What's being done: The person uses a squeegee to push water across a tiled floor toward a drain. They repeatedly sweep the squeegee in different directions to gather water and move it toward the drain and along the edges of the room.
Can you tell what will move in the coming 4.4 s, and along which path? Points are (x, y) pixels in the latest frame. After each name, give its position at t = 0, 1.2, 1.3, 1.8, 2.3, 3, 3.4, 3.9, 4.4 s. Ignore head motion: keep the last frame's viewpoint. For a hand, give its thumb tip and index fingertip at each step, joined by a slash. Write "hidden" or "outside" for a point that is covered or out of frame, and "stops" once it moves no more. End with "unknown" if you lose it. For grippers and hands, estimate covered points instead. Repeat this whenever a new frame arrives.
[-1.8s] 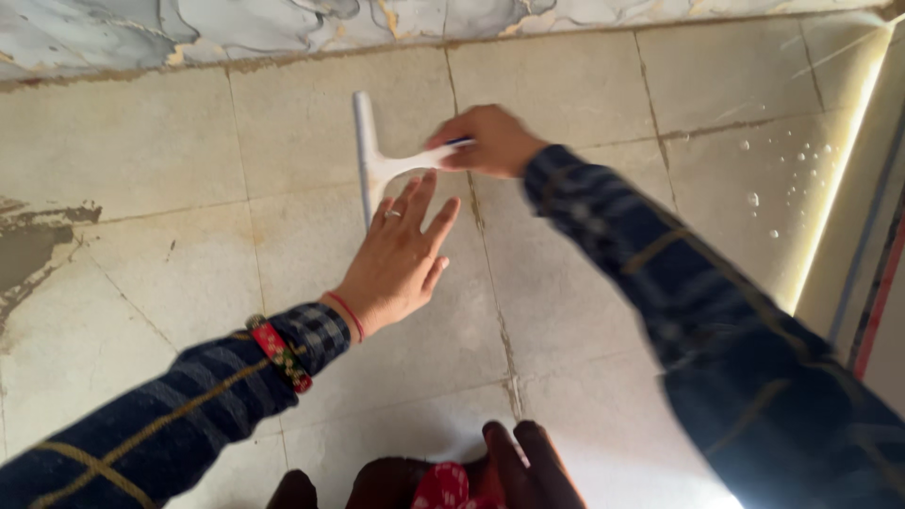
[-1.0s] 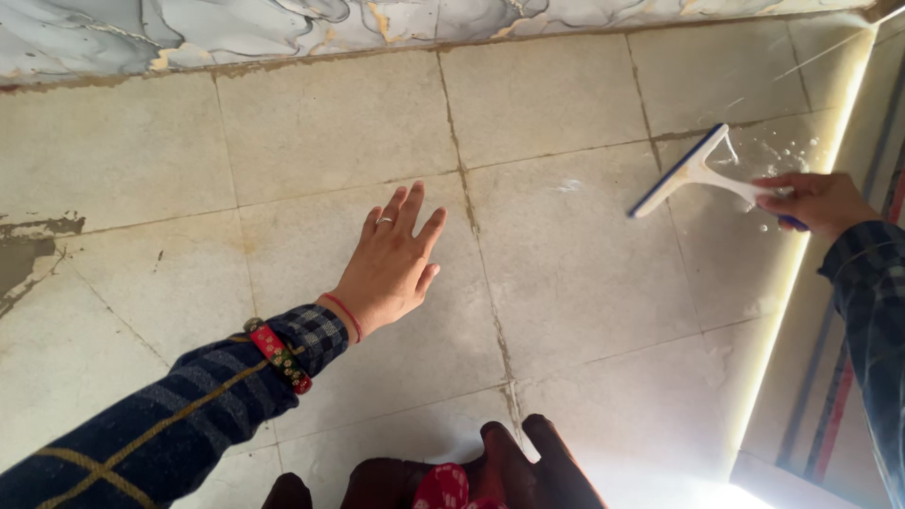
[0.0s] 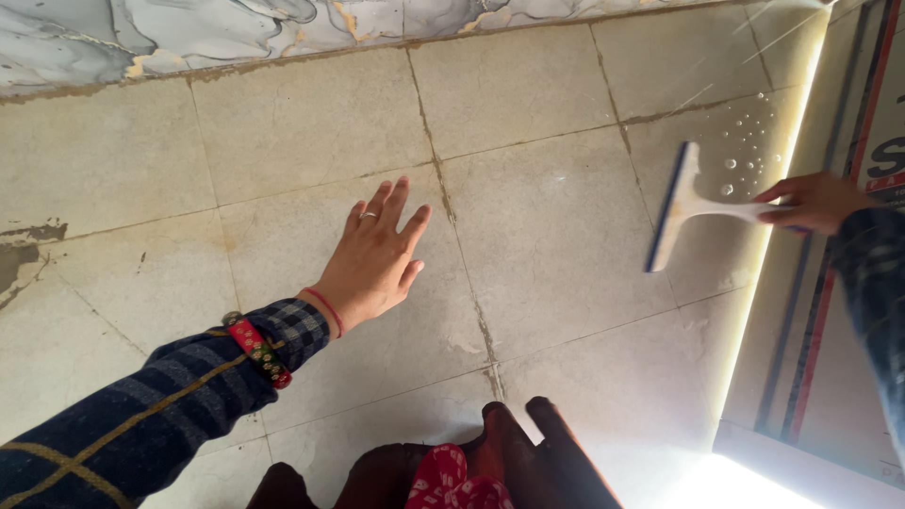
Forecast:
white and blue squeegee: (693, 208) (730, 211) (702, 181) (519, 320) (713, 248) (430, 199) (656, 197) (536, 228) (675, 321)
left hand: (417, 262)/(422, 209) (426, 262)/(436, 209) (425, 262)/(435, 208) (462, 271)/(478, 226) (428, 266)/(441, 215) (415, 240)/(412, 179) (405, 230)/(407, 176) (451, 253)/(466, 198) (506, 372)/(536, 315)
right hand: (760, 219)/(753, 202) (782, 210)/(791, 189) (769, 182)/(778, 163) (575, 314)/(571, 298) (771, 251)/(777, 225) (468, 197)/(472, 182) (706, 234)/(717, 235) (604, 260)/(612, 249) (715, 394)/(740, 387)

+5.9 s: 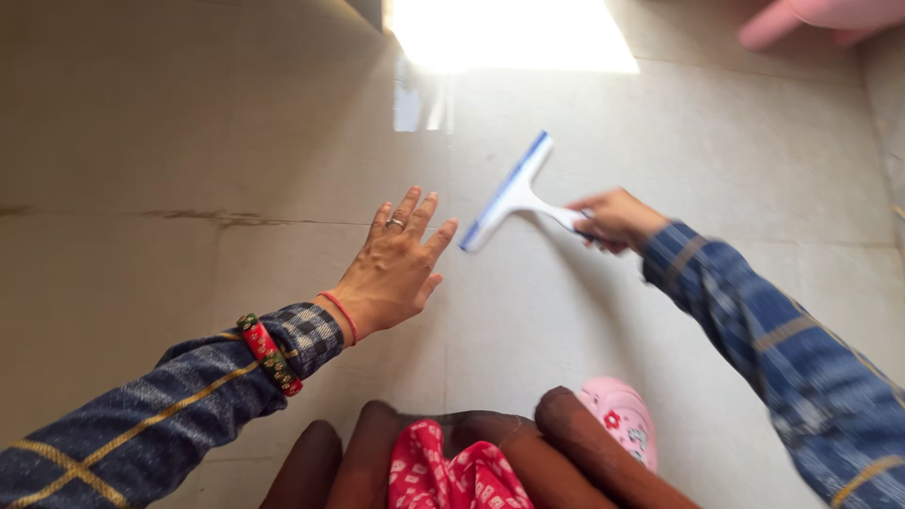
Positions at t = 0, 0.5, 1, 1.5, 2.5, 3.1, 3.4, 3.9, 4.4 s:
white and blue squeegee: (523, 198) (546, 190) (503, 249) (461, 143) (441, 113) (627, 262) (579, 171) (619, 176) (725, 262)
left hand: (435, 279)/(450, 223) (432, 283)/(443, 228) (391, 290)/(396, 233) (386, 290)/(389, 231) (399, 291)/(403, 232) (406, 294)/(415, 239) (423, 282)/(433, 228) (508, 272)/(523, 219) (531, 272)/(552, 220)
right hand: (579, 224)/(566, 215) (606, 218)/(590, 208) (560, 276)/(546, 267) (503, 184)/(499, 154) (479, 159)/(481, 122) (692, 303)/(688, 279) (635, 213)/(631, 192) (663, 223)/(661, 197) (783, 322)/(777, 296)

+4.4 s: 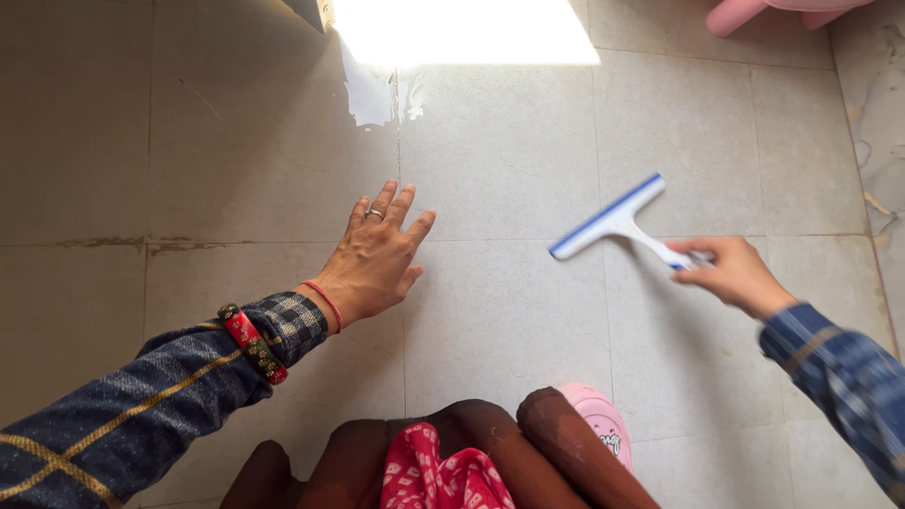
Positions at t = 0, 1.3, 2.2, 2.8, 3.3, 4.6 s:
white and blue squeegee: (621, 223) (647, 164) (809, 254) (595, 94) (801, 163) (671, 128)
left hand: (418, 271)/(433, 213) (570, 238)/(587, 183) (645, 256)/(663, 205) (645, 235)/(659, 180) (707, 234)/(720, 179) (697, 209)/(694, 161)
right hand: (674, 277)/(669, 251) (704, 215)/(695, 189) (873, 322)/(867, 289) (638, 137)/(628, 109) (855, 221)/(856, 195) (716, 173)/(705, 143)

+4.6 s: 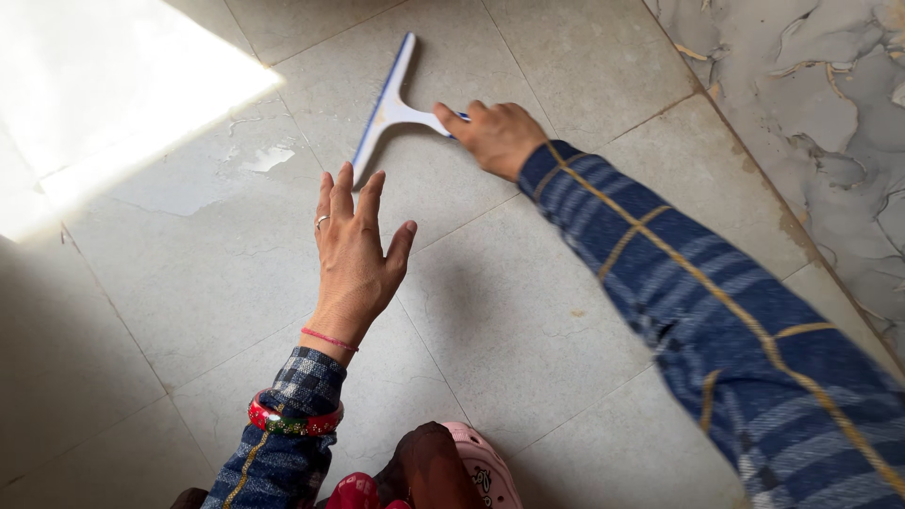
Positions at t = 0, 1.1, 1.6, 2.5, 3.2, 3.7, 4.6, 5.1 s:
white and blue squeegee: (394, 112) (347, 181) (494, 176) (201, 87) (456, 245) (127, 161) (307, 225) (376, 223)
left hand: (411, 226)/(380, 175) (361, 214)/(321, 167) (383, 216)/(350, 171) (304, 233)/(262, 198) (316, 238)/(281, 204) (241, 240)/(192, 210) (299, 246)/(261, 214) (296, 222)/(251, 185)
right hand: (472, 132)/(443, 106) (413, 197)/(392, 171) (583, 189)/(551, 169) (299, 93)/(253, 59) (541, 262)/(510, 240) (210, 154)/(171, 126) (383, 246)/(365, 220) (463, 231)/(431, 212)

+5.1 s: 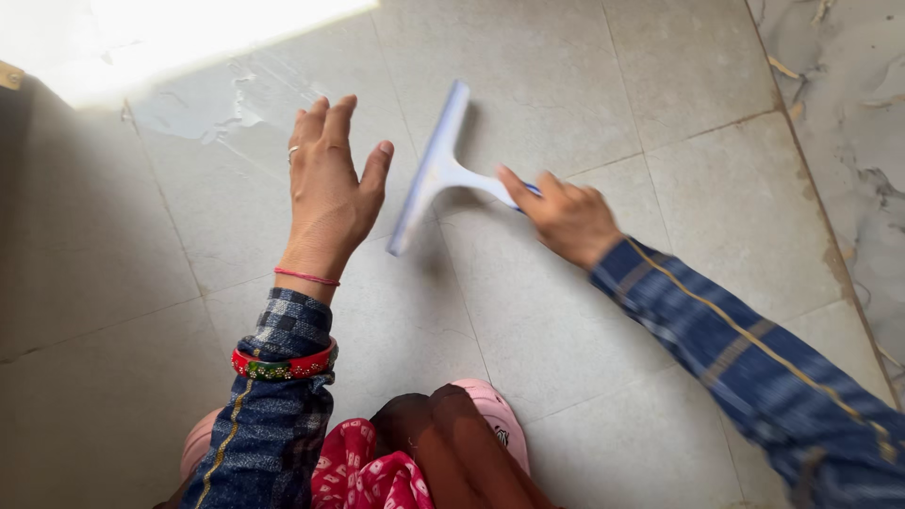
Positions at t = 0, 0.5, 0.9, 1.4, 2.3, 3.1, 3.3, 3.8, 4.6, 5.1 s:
white and blue squeegee: (447, 171) (658, 332) (415, 98) (641, 193) (319, 33) (467, 174) (291, 64) (362, 140) (114, 58) (157, 131)
cream door with red and blue stripes: (10, 76) (10, 76) (10, 76) (10, 76) (10, 76) (10, 76) (10, 76) (10, 76) (10, 76) outside
left hand: (387, 148)/(351, 101) (527, 213)/(516, 162) (475, 178)/(453, 129) (545, 185)/(531, 135) (420, 176)/(389, 132) (402, 189)/(375, 145) (357, 182)/(323, 139) (293, 230)/(247, 192) outside/(8, 67) outside
right hand: (531, 197)/(506, 172) (749, 391)/(716, 353) (474, 144)/(462, 102) (718, 256)/(700, 216) (390, 70)/(361, 31) (542, 215)/(522, 183) (368, 99)/(347, 66) (451, 168)/(417, 134) (195, 70)/(165, 31) (231, 156)/(229, 129)

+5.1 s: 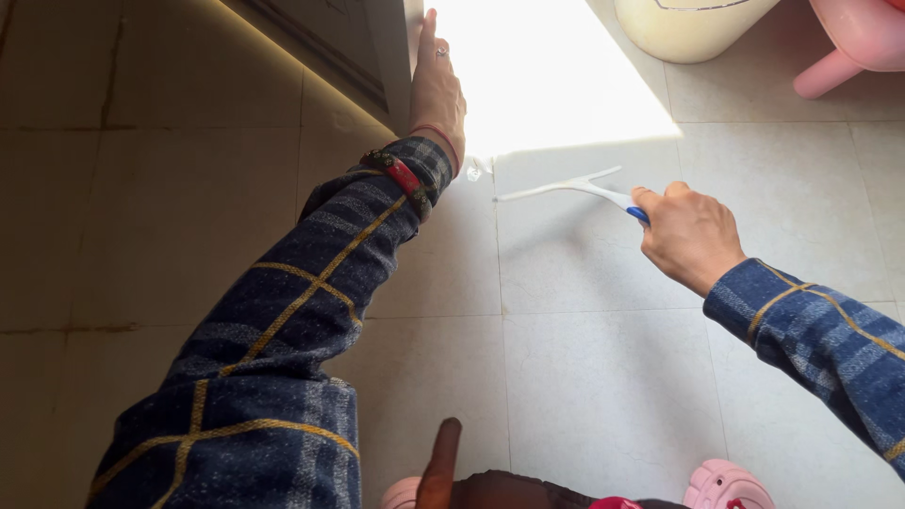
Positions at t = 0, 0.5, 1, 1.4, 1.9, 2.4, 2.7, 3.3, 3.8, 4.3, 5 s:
white and blue squeegee: (580, 185) (576, 218) (544, 295) (485, 200) (475, 116) (482, 273) (386, 119) (461, 292) (363, 139) (410, 231) (339, 131)
cream door with red and blue stripes: (346, 54) (205, 133) outside stops
left hand: (430, 129)/(440, 75) (347, 242)/(344, 219) (359, 223)/(365, 182) (347, 222)/(345, 189) (342, 225)/(345, 181) (336, 237)/(336, 197) (308, 250)/(304, 210) (307, 244)/(306, 205) (272, 264)/(266, 225) (291, 247)/(290, 208) (280, 248)/(276, 203)
right hand: (643, 216)/(637, 197) (629, 265)/(628, 232) (612, 343)/(584, 302) (533, 247)/(517, 213) (500, 153)/(506, 132) (523, 322)/(518, 286) (414, 136)/(421, 132) (512, 326)/(495, 295) (398, 159)/(401, 159) (455, 252)/(446, 231) (372, 148)/(379, 155)

